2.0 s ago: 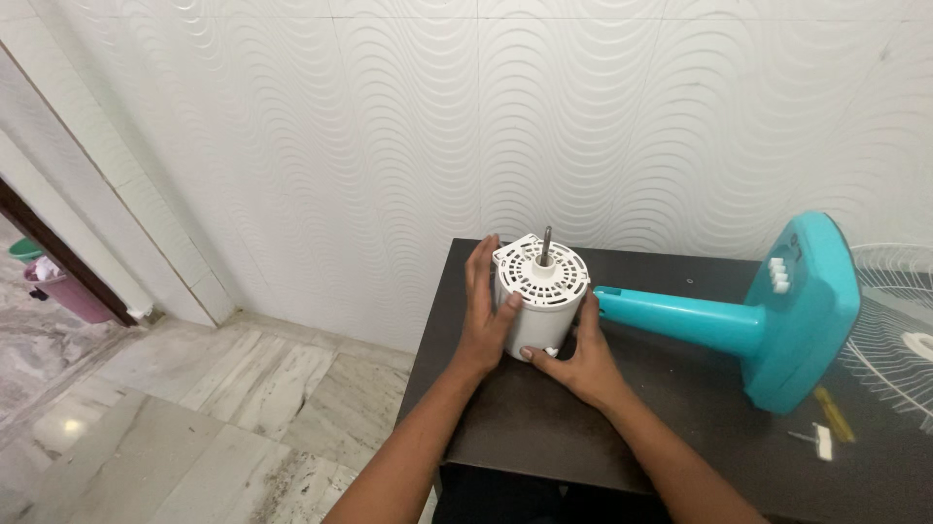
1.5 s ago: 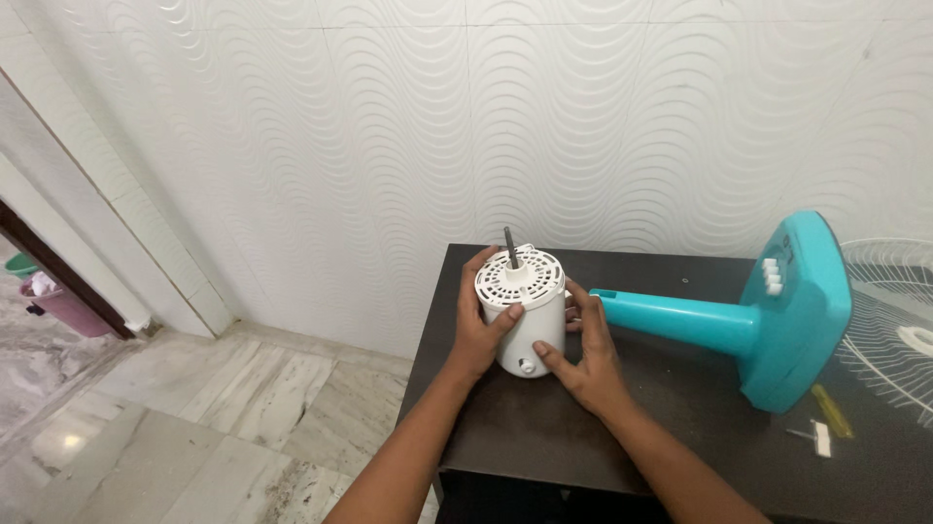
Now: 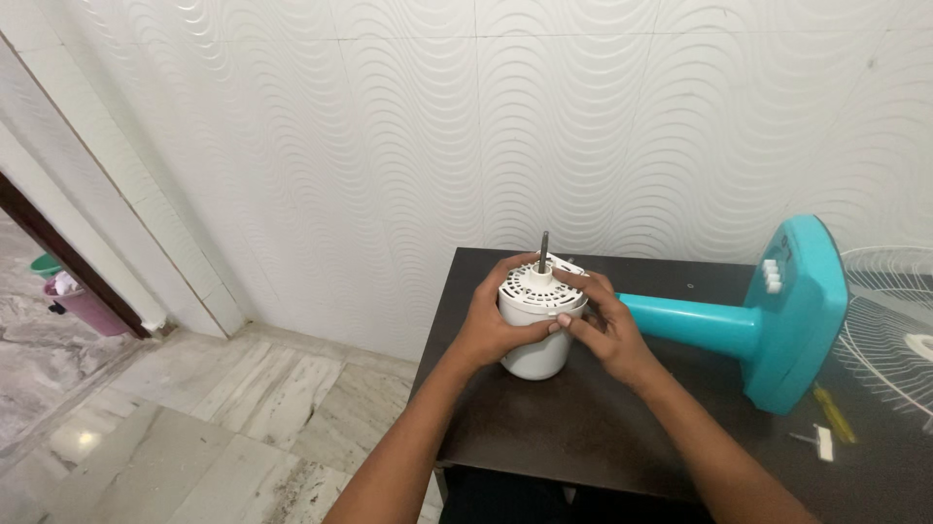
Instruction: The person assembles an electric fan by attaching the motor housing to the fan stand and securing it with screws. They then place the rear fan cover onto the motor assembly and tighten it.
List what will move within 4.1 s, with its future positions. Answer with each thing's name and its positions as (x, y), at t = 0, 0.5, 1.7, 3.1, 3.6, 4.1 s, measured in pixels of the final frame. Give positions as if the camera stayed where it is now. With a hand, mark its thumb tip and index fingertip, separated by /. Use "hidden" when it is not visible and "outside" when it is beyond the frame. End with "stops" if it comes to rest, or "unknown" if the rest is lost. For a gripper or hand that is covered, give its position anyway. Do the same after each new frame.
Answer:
white fan motor housing: (539, 320) (541, 319) (540, 313) (524, 314) stops
left hand: (556, 329)/(540, 258) (554, 328)/(543, 261) (542, 302)/(532, 254) (532, 323)/(493, 243) (534, 318)/(503, 248) (534, 321)/(498, 251)
right hand: (562, 320)/(556, 276) (563, 317)/(555, 281) (549, 313)/(553, 279) (554, 331)/(581, 283) (552, 320)/(570, 272) (550, 322)/(566, 274)

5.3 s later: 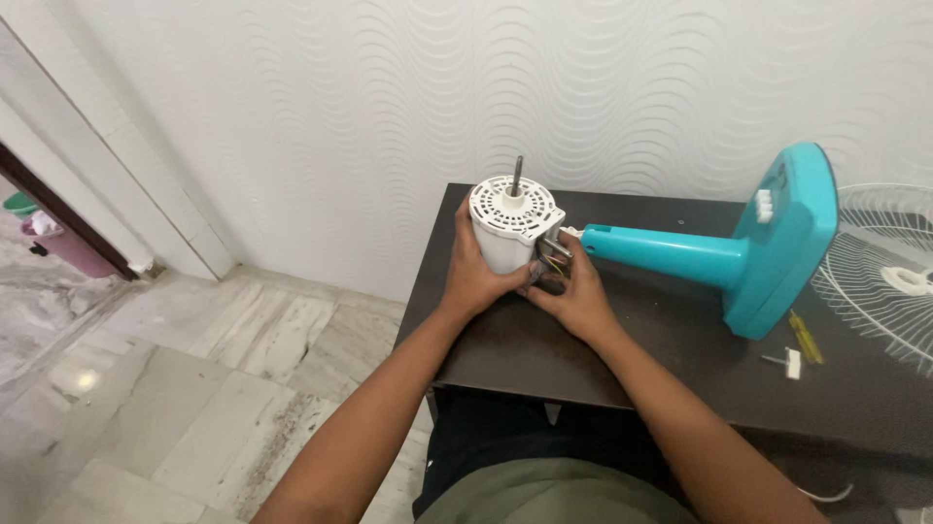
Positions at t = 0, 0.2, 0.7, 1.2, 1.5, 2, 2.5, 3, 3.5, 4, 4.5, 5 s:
white fan motor housing: (512, 231) (502, 235) (514, 244) (506, 237) (506, 236) (488, 230) (469, 229) (483, 231) (481, 231) (476, 227) (486, 234) (488, 229)
left hand: (534, 265)/(473, 189) (528, 271)/(465, 195) (527, 286)/(481, 205) (522, 281)/(468, 203) (521, 281)/(468, 202) (513, 269)/(443, 198) (504, 255)/(417, 200) (517, 265)/(433, 196) (516, 263)/(432, 195) (509, 256)/(428, 194) (514, 261)/(436, 192) (520, 267)/(452, 199)
right hand: (527, 289)/(554, 235) (537, 284)/(548, 252) (552, 286)/(552, 265) (545, 276)/(544, 269) (548, 270)/(545, 271) (554, 265)/(549, 265) (569, 263)/(559, 256) (541, 279)/(543, 261) (540, 280)/(540, 281) (543, 276)/(542, 265) (537, 284)/(540, 252) (535, 288)/(541, 257)

